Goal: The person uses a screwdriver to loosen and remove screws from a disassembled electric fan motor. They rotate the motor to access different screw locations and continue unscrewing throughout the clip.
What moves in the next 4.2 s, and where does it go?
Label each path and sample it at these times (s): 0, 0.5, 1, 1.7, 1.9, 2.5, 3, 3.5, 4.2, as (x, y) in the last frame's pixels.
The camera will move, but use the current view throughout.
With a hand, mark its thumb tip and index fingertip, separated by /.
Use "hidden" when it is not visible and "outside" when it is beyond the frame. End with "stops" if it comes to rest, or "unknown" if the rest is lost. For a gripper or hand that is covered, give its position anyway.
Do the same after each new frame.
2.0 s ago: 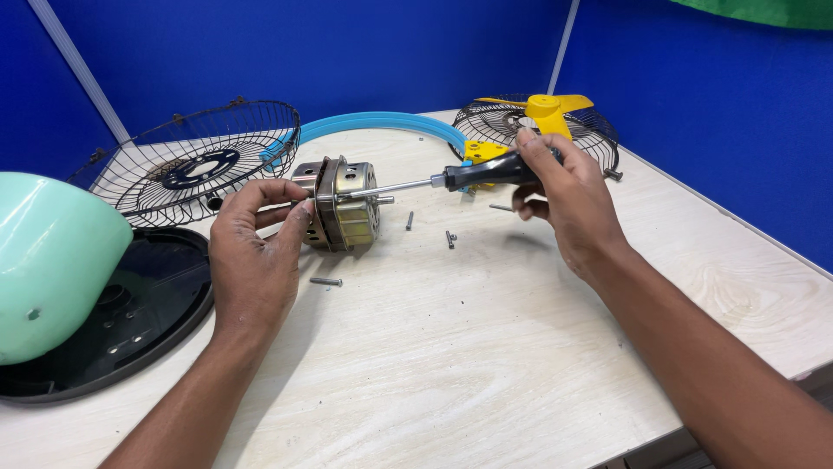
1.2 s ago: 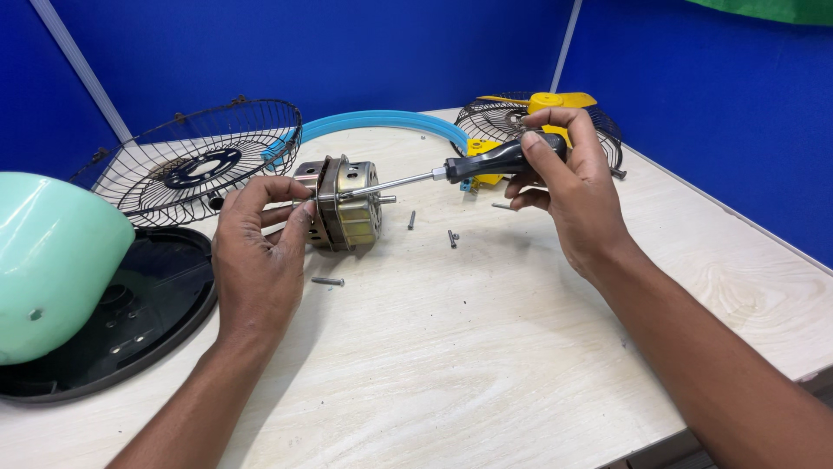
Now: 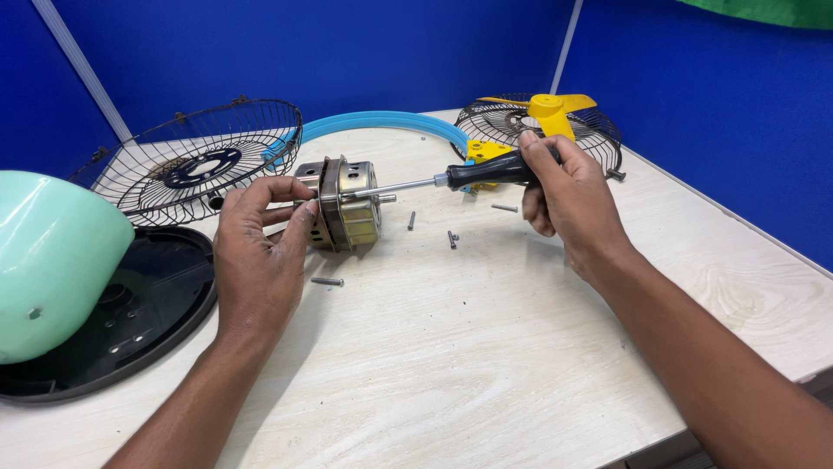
right hand: (526, 142)/(517, 168) (533, 144)/(528, 128) (538, 148)/(523, 141) (529, 142)/(514, 162) (527, 140)/(514, 151) (529, 149)/(519, 128) (526, 145)/(520, 126) (540, 153)/(529, 118) (524, 142)/(521, 129)

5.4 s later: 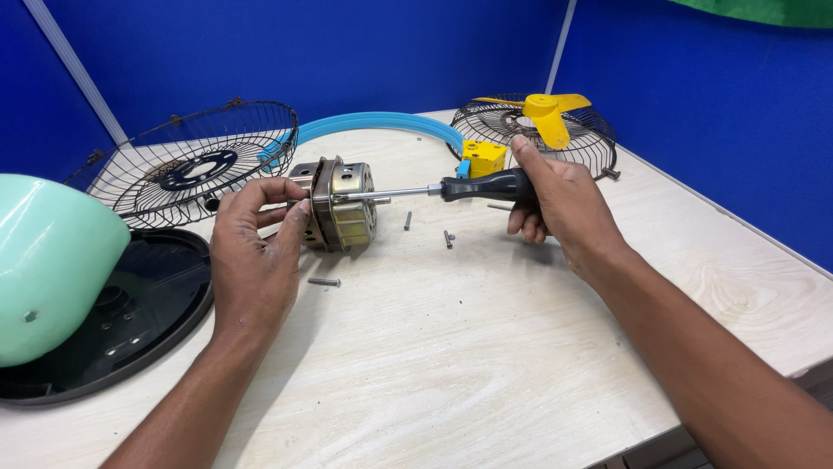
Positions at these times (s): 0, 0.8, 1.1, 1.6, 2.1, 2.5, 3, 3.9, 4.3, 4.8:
right hand: (523, 148)/(507, 192) (512, 153)/(515, 138) (510, 153)/(495, 179) (512, 146)/(502, 176) (506, 150)/(500, 191) (506, 145)/(499, 172) (507, 141)/(499, 159) (519, 147)/(516, 138) (519, 159)/(505, 143) (508, 157)/(509, 147)

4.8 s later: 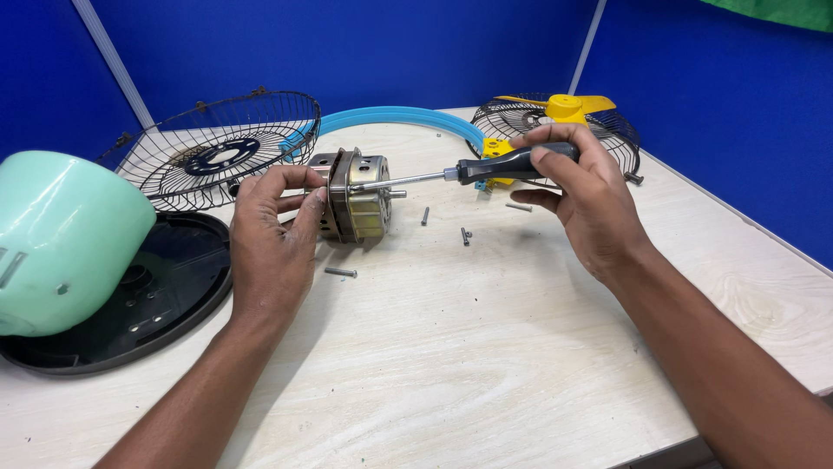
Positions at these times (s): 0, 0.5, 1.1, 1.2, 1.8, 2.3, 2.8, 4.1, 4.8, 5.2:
right hand: (536, 152)/(536, 142) (538, 144)/(530, 140) (549, 143)/(534, 149) (541, 143)/(521, 176) (537, 145)/(531, 159) (536, 151)/(535, 140) (551, 166)/(546, 133) (547, 147)/(533, 137) (543, 137)/(523, 176) (551, 136)/(540, 130)

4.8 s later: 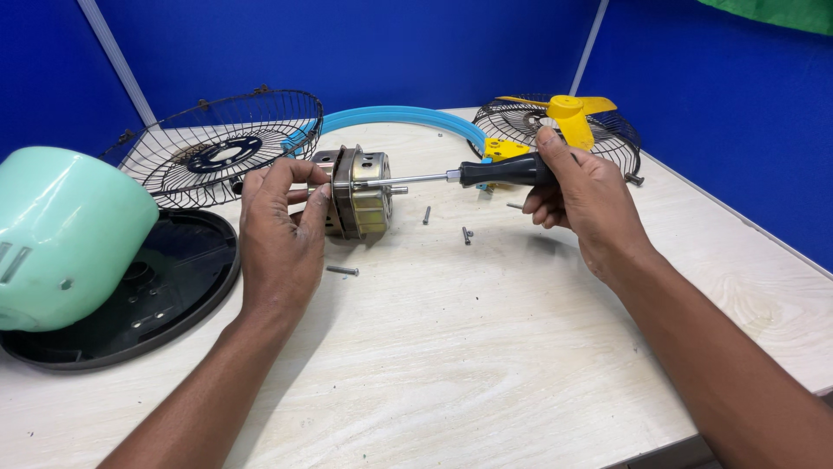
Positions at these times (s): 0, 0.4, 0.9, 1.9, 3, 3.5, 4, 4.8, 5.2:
right hand: (546, 136)/(525, 175) (554, 136)/(542, 130) (552, 143)/(538, 135) (538, 164)/(555, 139) (514, 181)/(512, 172) (515, 196)/(518, 172) (511, 199)/(522, 170) (512, 202)/(521, 166) (516, 179)/(513, 174)

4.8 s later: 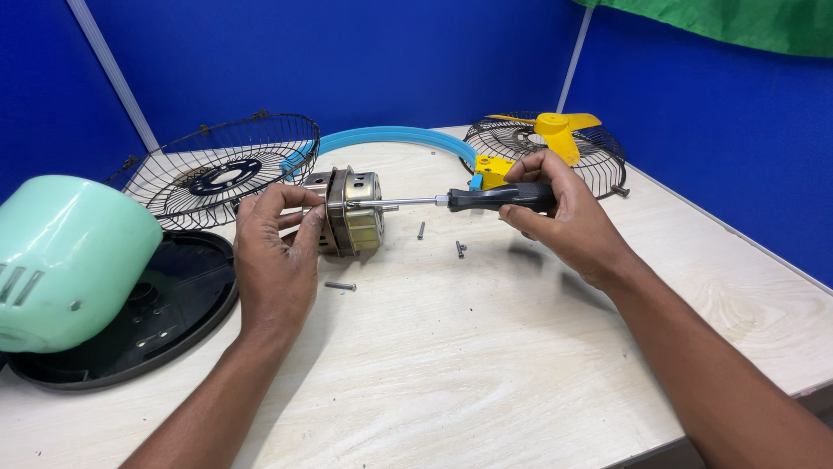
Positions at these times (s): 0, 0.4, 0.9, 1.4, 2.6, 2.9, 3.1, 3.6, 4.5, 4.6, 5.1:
black-handled screwdriver: (459, 199) (459, 199) (459, 202) (461, 194) (463, 199) (463, 197) (463, 199) (464, 200) (469, 202) (470, 203) (483, 199)
right hand: (502, 218)/(509, 183) (504, 197)/(502, 191) (493, 223)/(498, 193) (506, 202)/(512, 170) (511, 177)/(516, 196) (517, 191)/(520, 181) (510, 186)/(511, 193) (510, 189)/(515, 190) (516, 200)/(521, 204) (514, 199)/(521, 204) (525, 194)/(530, 186)

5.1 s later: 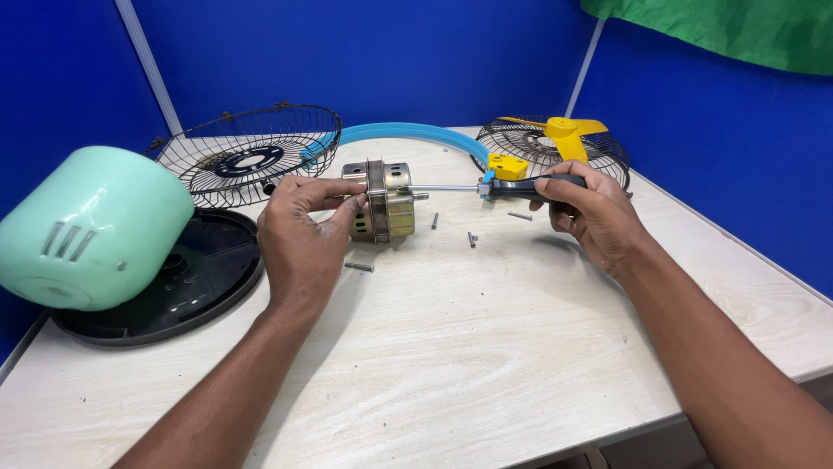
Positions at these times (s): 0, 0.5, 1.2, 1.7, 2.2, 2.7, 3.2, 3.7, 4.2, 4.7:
black-handled screwdriver: (498, 189) (517, 154) (463, 169) (479, 180) (488, 177) (471, 178) (457, 203) (490, 175) (492, 170) (496, 168)
metal fan motor: (377, 201) (382, 200) (357, 197) (372, 186) (382, 186) (372, 186) (401, 181) (387, 182) stops
left hand: (356, 205)/(357, 195) (358, 207)/(363, 199) (332, 208)/(326, 200) (340, 195)/(339, 179) (358, 196)/(351, 184) (346, 186)/(344, 178) (387, 195)/(389, 183) (356, 193)/(360, 185) (366, 190)/(363, 176) (369, 189)/(368, 182)
right hand: (539, 185)/(544, 179) (561, 162)/(566, 167) (504, 175)/(514, 169) (518, 186)/(529, 178) (526, 178)/(537, 169) (507, 179)/(511, 169) (506, 182)/(501, 177) (543, 157)/(539, 153) (542, 152)/(542, 148) (546, 154)/(548, 152)

